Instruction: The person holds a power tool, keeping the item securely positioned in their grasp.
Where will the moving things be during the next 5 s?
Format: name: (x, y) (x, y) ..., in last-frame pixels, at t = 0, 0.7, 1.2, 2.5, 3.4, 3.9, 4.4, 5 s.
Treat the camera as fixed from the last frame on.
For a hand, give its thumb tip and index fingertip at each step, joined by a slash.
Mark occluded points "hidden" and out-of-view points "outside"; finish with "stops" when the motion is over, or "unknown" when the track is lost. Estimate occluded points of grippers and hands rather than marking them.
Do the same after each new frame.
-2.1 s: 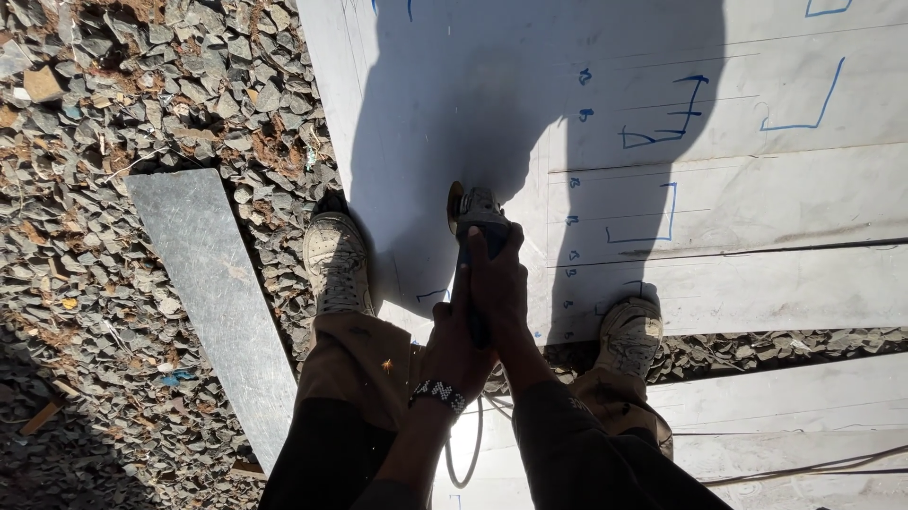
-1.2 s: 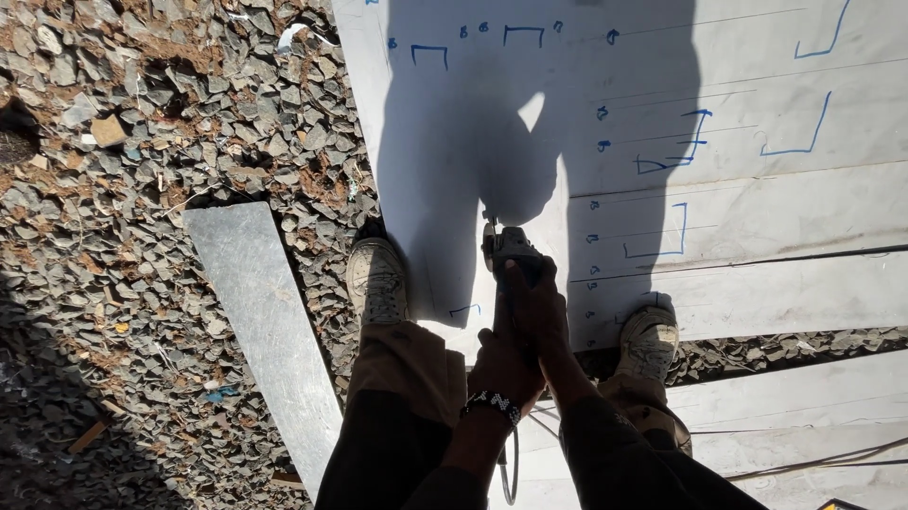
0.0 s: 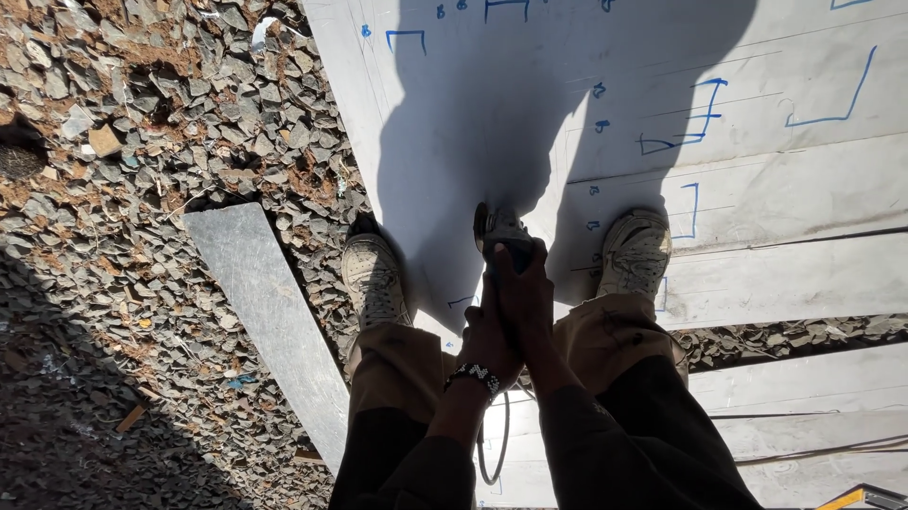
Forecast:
corded angle grinder: (506, 255) (504, 246) (505, 243) (504, 234) (504, 229) (502, 222) (506, 227) (503, 217)
left hand: (519, 344)/(481, 272) (519, 339)/(478, 269) (521, 329)/(479, 265) (522, 326)/(478, 257) (521, 320)/(477, 252) (519, 318)/(474, 247) (520, 319)/(479, 250) (519, 318)/(475, 243)
right hand: (494, 245)/(524, 242) (492, 237)/(525, 232) (493, 233)/(527, 228) (494, 223)/(529, 217) (491, 219)/(526, 211) (490, 213)/(525, 205) (493, 221)/(536, 212) (490, 211)/(533, 201)

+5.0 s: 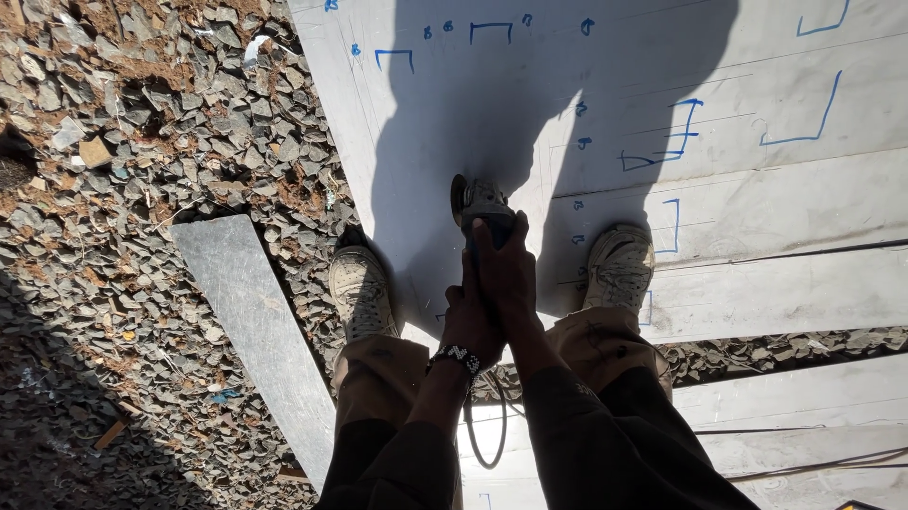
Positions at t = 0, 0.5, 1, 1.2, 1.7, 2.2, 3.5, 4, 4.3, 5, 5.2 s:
corded angle grinder: (487, 228) (490, 230) (486, 221) (484, 219) (485, 218) (484, 216) (484, 210) (487, 210) (486, 208) (484, 199) (484, 197)
left hand: (502, 328)/(459, 253) (506, 326)/(462, 255) (500, 319)/(457, 247) (502, 316)/(456, 242) (500, 318)/(453, 241) (500, 316)/(456, 240) (502, 306)/(456, 234) (505, 306)/(459, 234) (501, 305)/(457, 233) (503, 299)/(456, 223) (502, 295)/(456, 223)
right hand: (472, 221)/(516, 213) (476, 223)/(517, 217) (470, 214)/(511, 205) (471, 213)/(511, 204) (470, 210)/(510, 202) (471, 208)/(511, 200) (471, 202)/(511, 195) (473, 202)/(512, 197) (473, 200)/(511, 196) (470, 192)/(509, 186) (469, 189)/(508, 184)

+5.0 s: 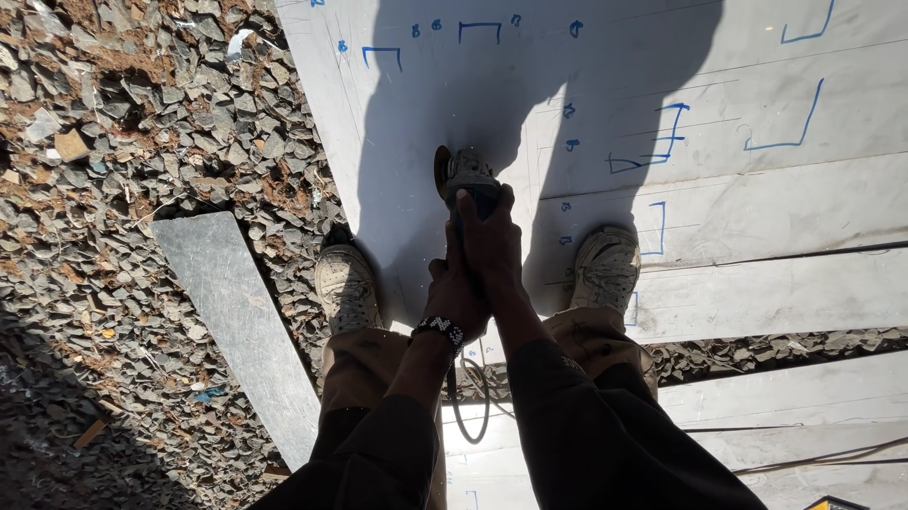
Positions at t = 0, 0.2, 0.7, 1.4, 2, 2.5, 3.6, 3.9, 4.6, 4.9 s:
corded angle grinder: (472, 200) (472, 198) (469, 188) (469, 190) (461, 180) (461, 175) (455, 151) (459, 160) (461, 168) (461, 161)
left hand: (490, 300)/(444, 224) (489, 296)/(444, 223) (486, 289)/(440, 214) (486, 292)/(440, 214) (482, 281)/(433, 205) (484, 279)/(433, 202) (474, 264)/(427, 179) (477, 272)/(429, 189) stops
right hand: (458, 193)/(498, 187) (457, 190)/(497, 184) (454, 179)/(497, 174) (454, 180)/(498, 178) (444, 168)/(490, 166) (444, 165)/(490, 161) (436, 139)/(483, 139) (442, 151)/(486, 149) stops

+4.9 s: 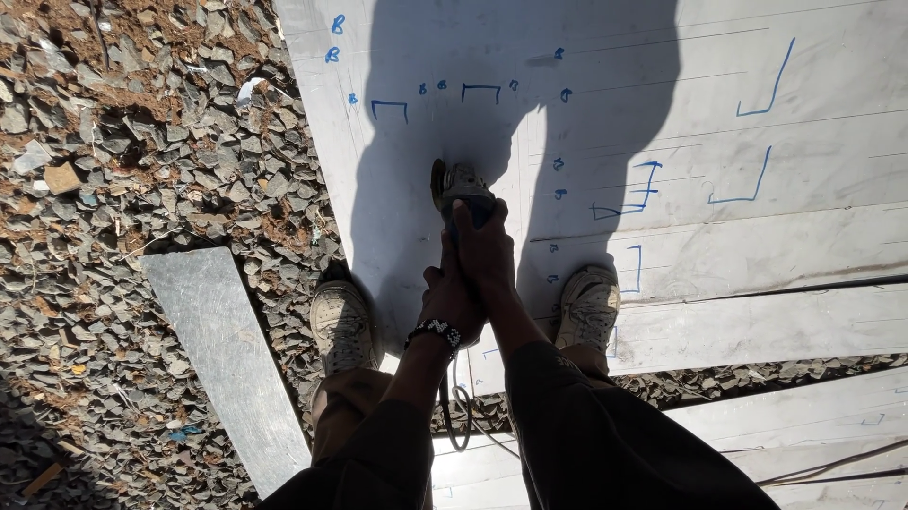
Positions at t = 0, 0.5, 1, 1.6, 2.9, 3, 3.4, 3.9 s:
corded angle grinder: (468, 211) (470, 217) (449, 263) (456, 223) (501, 216) (495, 212) (474, 199) (462, 211)
left hand: (486, 311)/(440, 237) (484, 313)/(438, 232) (471, 364)/(432, 269) (477, 325)/(428, 238) (509, 307)/(463, 225) (508, 305)/(461, 226) (488, 307)/(440, 229) (495, 319)/(425, 235)
right hand: (456, 203)/(492, 203) (457, 204)/(494, 204) (436, 229)/(490, 254) (446, 196)/(490, 217) (509, 262)/(490, 271) (502, 263)/(483, 278) (458, 250)/(446, 264) (453, 213)/(459, 240)

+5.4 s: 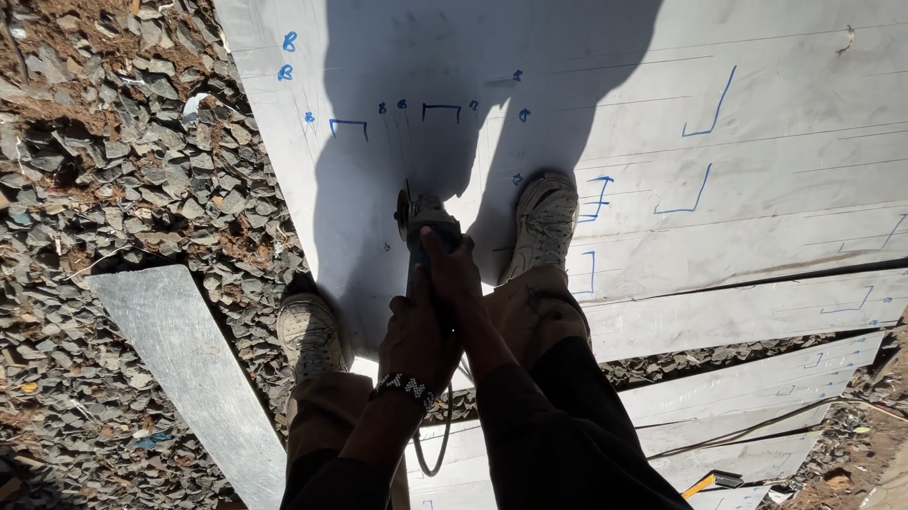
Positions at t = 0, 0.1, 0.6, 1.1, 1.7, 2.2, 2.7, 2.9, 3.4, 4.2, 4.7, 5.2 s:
corded angle grinder: (431, 241) (429, 235) (430, 228) (432, 224) (432, 213) (435, 219) (434, 212) (430, 202) (431, 200) (432, 197) stops
left hand: (456, 334)/(419, 268) (454, 330)/(417, 258) (460, 318)/(417, 250) (452, 319)/(415, 246) (453, 310)/(415, 238) (454, 314)/(420, 243) (452, 307)/(413, 236) (453, 303)/(413, 229) (452, 303)/(414, 228) (453, 299)/(414, 226) stops
right hand: (416, 230)/(451, 239) (415, 224)/(454, 233) (419, 217)/(454, 225) (421, 213)/(453, 224) (419, 204)/(449, 214) (423, 212)/(451, 220) (421, 203)/(449, 211) (420, 193)/(449, 201) (419, 191)/(451, 197) (419, 188)/(451, 192) stops

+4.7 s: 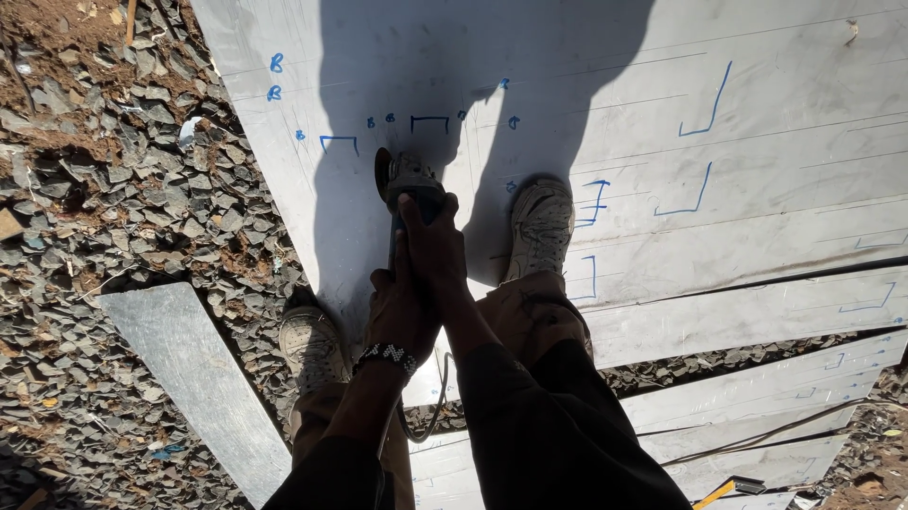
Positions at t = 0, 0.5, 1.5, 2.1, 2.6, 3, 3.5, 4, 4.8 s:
corded angle grinder: (416, 204) (418, 209) (413, 194) (414, 197) (410, 182) (408, 170) (413, 193) (411, 179) (408, 167)
left hand: (439, 311)/(398, 233) (442, 311)/(400, 237) (444, 296)/(396, 225) (441, 296)/(398, 227) (437, 282)/(394, 215) (444, 277)/(403, 213) (444, 292)/(397, 223) (441, 281)/(394, 208) (436, 272)/(391, 198)
right hand: (401, 196)/(438, 198) (403, 200)/(439, 202) (398, 185)/(434, 188) (401, 190)/(439, 191) (394, 175)/(434, 176) (390, 161)/(434, 163) (396, 184)/(439, 185) (395, 169)/(435, 173) (390, 158)/(437, 160)

